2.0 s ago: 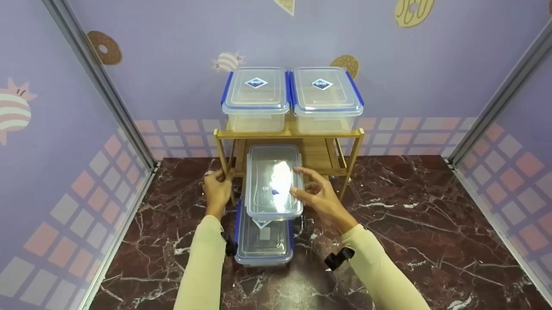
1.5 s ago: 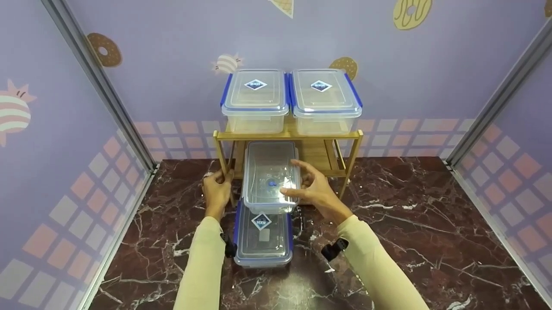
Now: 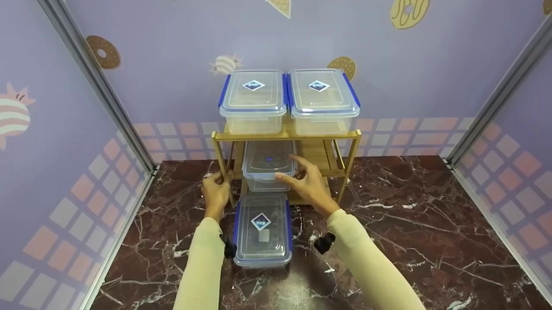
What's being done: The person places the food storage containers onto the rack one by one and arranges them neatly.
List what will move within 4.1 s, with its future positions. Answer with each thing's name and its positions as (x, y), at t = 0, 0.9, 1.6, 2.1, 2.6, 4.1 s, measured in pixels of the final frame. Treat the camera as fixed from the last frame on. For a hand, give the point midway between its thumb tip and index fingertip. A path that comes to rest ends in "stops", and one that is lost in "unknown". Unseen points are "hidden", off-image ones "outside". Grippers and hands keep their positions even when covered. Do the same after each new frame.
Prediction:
right hand: (280, 162) (281, 160) (293, 186) (290, 214) (280, 223) (290, 227)

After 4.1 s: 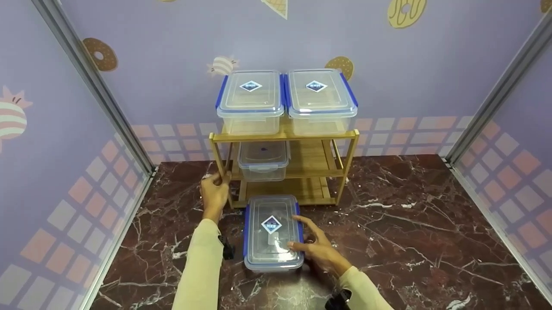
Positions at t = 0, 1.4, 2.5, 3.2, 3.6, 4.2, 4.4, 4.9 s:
clear container with blue latches and diamond label: (273, 232) (317, 219) (318, 196) (318, 190) (318, 186) (319, 180) (318, 178) (319, 172)
right hand: (289, 227) (336, 222) (339, 198) (338, 190) (337, 186) (333, 187) (332, 186) (335, 178)

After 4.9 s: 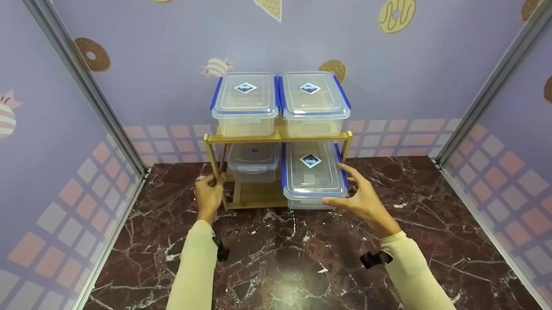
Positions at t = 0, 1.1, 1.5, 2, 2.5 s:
clear container with blue latches and diamond label: (313, 172) (312, 164) (313, 161) (312, 158) (311, 156)
right hand: (328, 179) (328, 170) (332, 169) (329, 166) (329, 162)

